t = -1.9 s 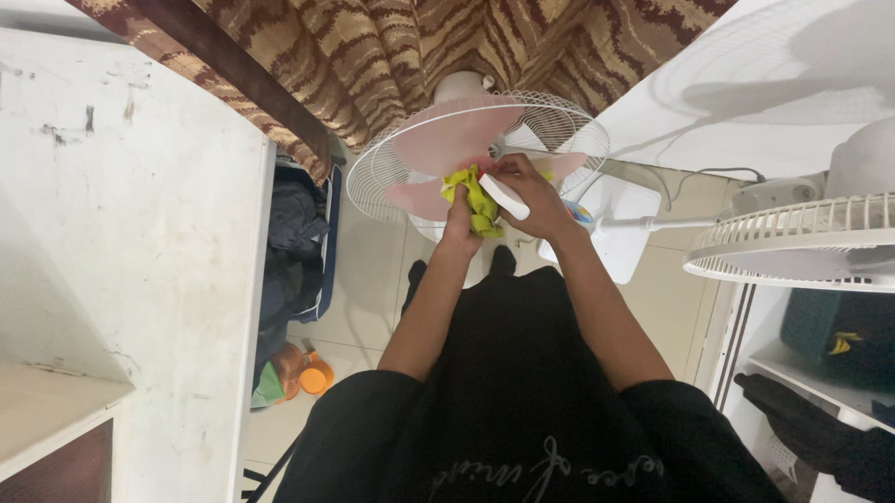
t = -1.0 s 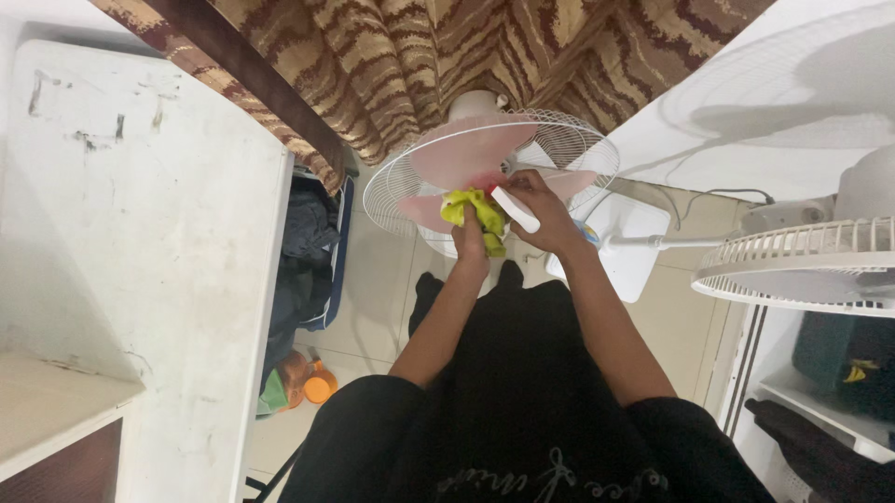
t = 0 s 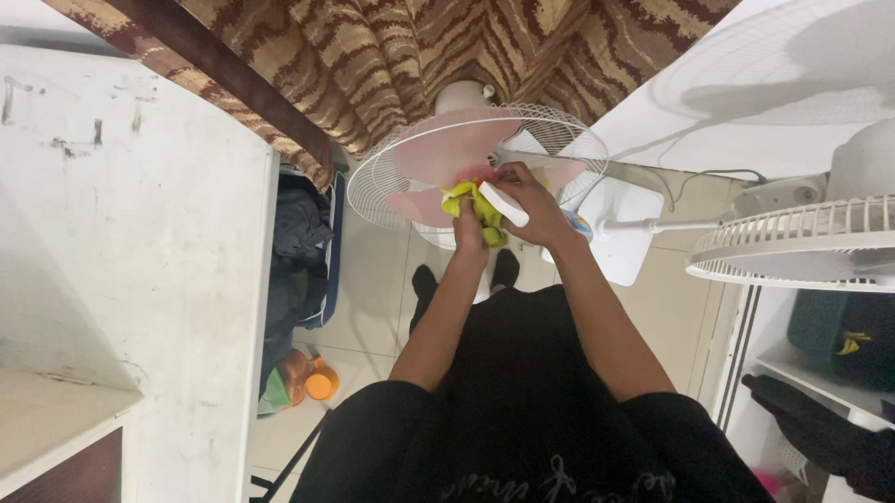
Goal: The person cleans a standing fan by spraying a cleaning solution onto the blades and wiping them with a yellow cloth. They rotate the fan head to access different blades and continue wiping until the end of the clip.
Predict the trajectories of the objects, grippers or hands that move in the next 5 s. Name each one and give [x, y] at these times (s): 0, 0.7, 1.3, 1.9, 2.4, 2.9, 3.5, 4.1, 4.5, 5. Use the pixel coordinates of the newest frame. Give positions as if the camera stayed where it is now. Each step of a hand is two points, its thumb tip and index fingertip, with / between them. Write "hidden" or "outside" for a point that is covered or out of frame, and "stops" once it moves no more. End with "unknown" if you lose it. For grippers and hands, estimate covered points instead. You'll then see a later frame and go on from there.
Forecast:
yellow cloth: [477, 210] [477, 216] [471, 224] [434, 267] [423, 267] [412, 269] [417, 268] [444, 262] [450, 269] [501, 334]
spray bottle with white head and red nozzle: [520, 211] [524, 213] [524, 213] [532, 211] [525, 242] [533, 240] [510, 250] [569, 258] [526, 256] [504, 276]
left hand: [464, 197]/[480, 189] [463, 191]/[487, 177] [460, 207]/[471, 187] [419, 253]/[426, 249] [411, 255]/[414, 249] [401, 257]/[409, 253] [406, 256]/[413, 253] [436, 251]/[442, 247] [438, 256]/[447, 245] [508, 312]/[500, 246]
right hand: [501, 221]/[484, 182] [504, 225]/[489, 189] [506, 226]/[489, 188] [519, 215]/[504, 178] [500, 231]/[507, 214] [514, 228]/[520, 197] [493, 243]/[493, 227] [549, 242]/[557, 230] [505, 250]/[506, 222] [471, 281]/[474, 237]

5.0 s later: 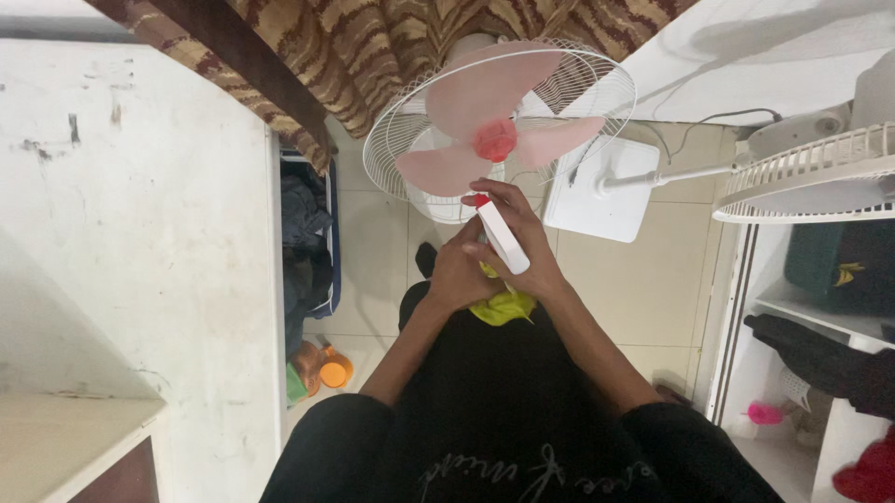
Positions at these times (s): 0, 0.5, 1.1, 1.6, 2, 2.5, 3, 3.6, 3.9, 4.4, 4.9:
yellow cloth: [502, 302] [506, 270] [514, 276] [539, 220] [507, 291] [504, 232] [539, 210] [520, 113] [520, 118] [540, 98] [549, 94]
spray bottle with white head and red nozzle: [501, 243] [466, 231] [440, 265] [381, 293] [407, 311] [479, 270] [427, 235] [466, 187] [471, 172] stops
pink fan blades with red hub: [495, 138] [495, 138] [495, 138] [495, 138] [495, 138] [495, 138] [495, 138] [479, 133] [484, 124] stops
left hand: [507, 279]/[493, 211] [500, 238]/[492, 226] [481, 268]/[473, 253] [396, 267]/[388, 271] [426, 307]/[439, 258] [505, 276]/[496, 264] [447, 230]/[423, 175] [452, 144]/[479, 139] [493, 171]/[474, 132] [492, 170]/[470, 134] [491, 169]/[491, 144]
right hand: [466, 252]/[466, 205] [478, 297]/[514, 215] [541, 266]/[521, 242] [564, 242]/[576, 215] [530, 346]/[511, 305] [501, 256]/[514, 210] [536, 195]/[547, 174] [507, 132]/[518, 95] [514, 136]/[522, 104] [525, 125]/[537, 90] [542, 115]/[553, 73]

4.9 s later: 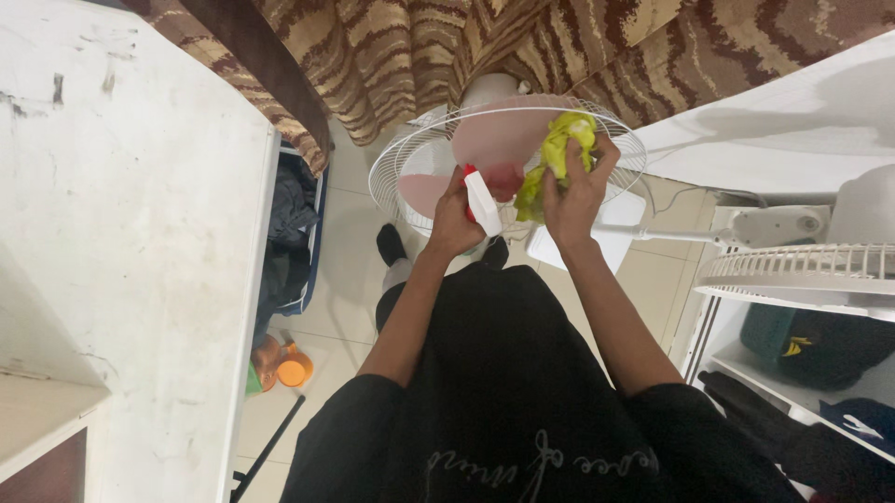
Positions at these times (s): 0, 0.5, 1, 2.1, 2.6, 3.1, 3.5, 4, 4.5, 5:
yellow cloth: [559, 156] [562, 162] [547, 164] [550, 174] [518, 182] [510, 173] [513, 164] [502, 171] [499, 161] [534, 174]
spray bottle with white head and red nozzle: [480, 212] [482, 210] [474, 206] [468, 200] [462, 197] stops
left hand: [493, 214]/[497, 190] [493, 213]/[498, 193] [497, 204]/[485, 159] [481, 205]/[495, 172] [479, 201]/[488, 153] [478, 202]/[485, 159] [483, 198]/[477, 174] stops
right hand: [550, 173]/[566, 139] [553, 178]/[569, 144] [541, 187]/[549, 154] [546, 186]/[560, 155] [516, 208]/[514, 191] [505, 203]/[505, 183] [516, 176]/[515, 167] [499, 196]/[502, 178] [487, 194]/[491, 171] [530, 178]/[550, 153]

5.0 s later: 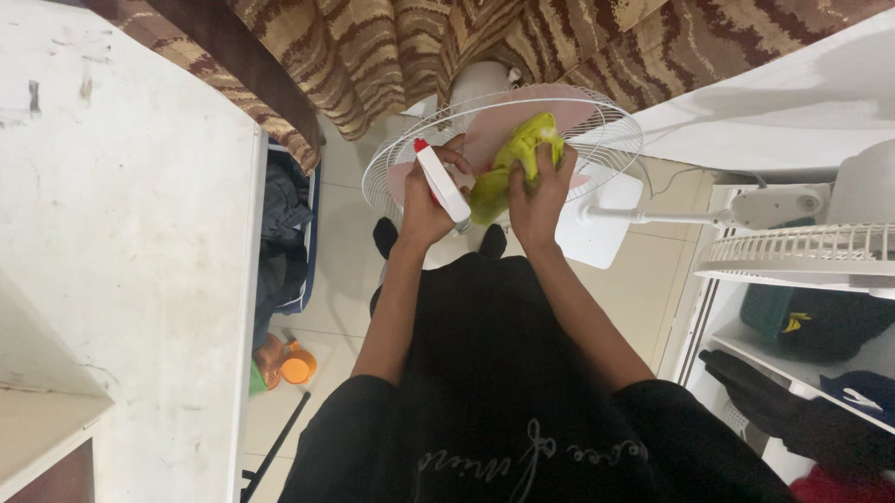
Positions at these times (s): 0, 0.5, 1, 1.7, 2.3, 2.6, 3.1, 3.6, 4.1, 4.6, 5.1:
yellow cloth: [522, 161] [521, 199] [498, 198] [506, 211] [551, 229] [528, 190] [511, 170] [522, 167] [525, 165] [534, 160] [545, 158]
spray bottle with white head and red nozzle: [445, 189] [441, 198] [468, 263] [448, 243] [417, 241] [439, 217] [463, 202] [462, 187] stops
left hand: [465, 194]/[459, 169] [461, 201]/[455, 145] [479, 274]/[486, 242] [474, 263]/[500, 222] [434, 244]/[431, 182] [457, 230]/[443, 155] [480, 210]/[493, 187] [475, 196]/[479, 173] [479, 198]/[480, 173] [479, 197]/[486, 167] [482, 196]/[476, 180]
right hand: [518, 165]/[537, 139] [568, 182]/[545, 166] [513, 218]/[516, 176] [477, 256]/[493, 175] [546, 208]/[553, 191] [543, 177]/[551, 158] [507, 187]/[510, 159] [519, 170]/[530, 146] [524, 175]/[532, 153] [534, 167]/[544, 143] [542, 160]/[558, 142]

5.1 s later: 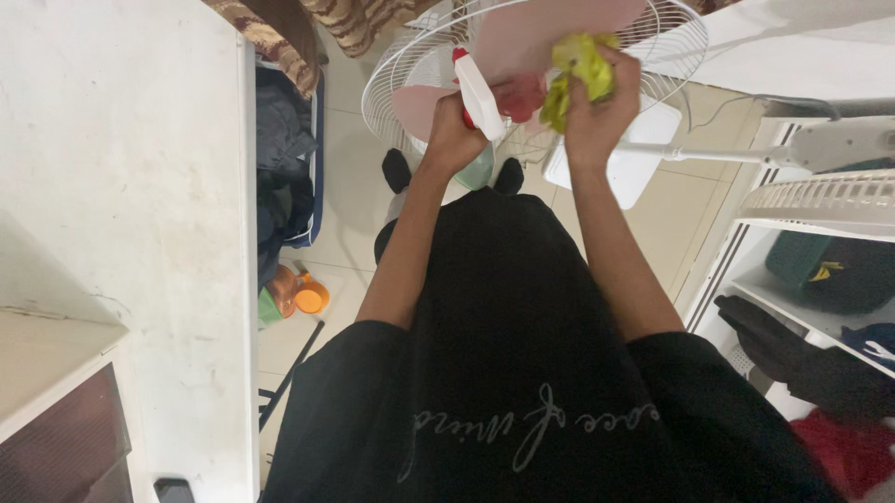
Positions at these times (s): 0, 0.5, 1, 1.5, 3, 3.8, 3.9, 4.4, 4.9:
yellow cloth: [579, 73] [590, 60] [605, 48] [605, 40] [590, 26] [534, 49] [534, 46] [541, 44] [556, 37]
left hand: [502, 121]/[495, 103] [499, 124]/[509, 88] [492, 122]/[508, 88] [490, 118]/[505, 88] [497, 115]/[500, 97] [492, 119]/[493, 108] stops
right hand: [575, 76]/[597, 51] [587, 67]/[610, 37] [602, 48]/[631, 22] [607, 33]/[635, 6] [567, 40]/outside [518, 85]/[511, 45] [531, 80]/[536, 36] [537, 71]/[548, 16] [550, 66]/[571, 7]

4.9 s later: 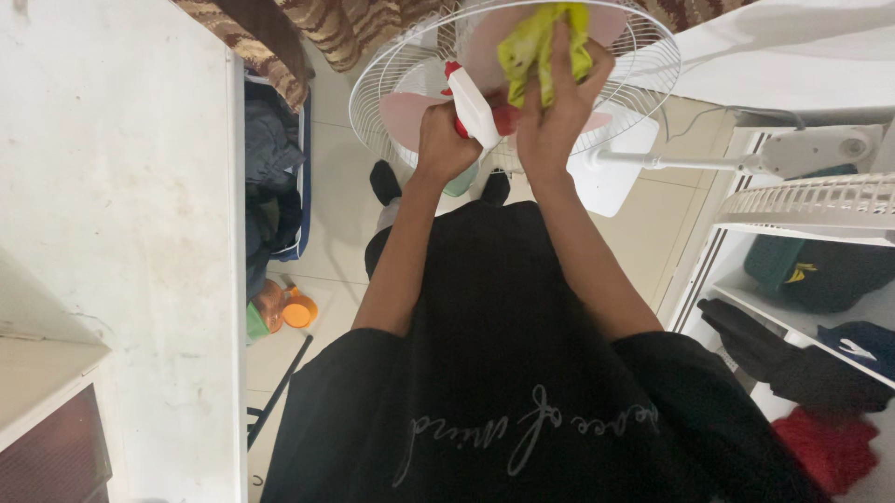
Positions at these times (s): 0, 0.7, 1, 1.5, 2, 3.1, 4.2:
yellow cloth: [543, 50] [495, 61] [567, 56] [539, 71] [529, 86] [583, 59] [535, 55]
left hand: [485, 129]/[481, 118] [480, 129]/[478, 116] [482, 129]/[492, 104] [488, 128]/[481, 119] [487, 126]/[484, 114] [490, 129]/[498, 100] [487, 131]/[478, 119]
right hand: [537, 77]/[556, 23] [510, 104]/[496, 42] [561, 88]/[593, 28] [539, 100]/[556, 44] [529, 120]/[534, 65] [579, 84]/[619, 15] [510, 86]/[488, 44]

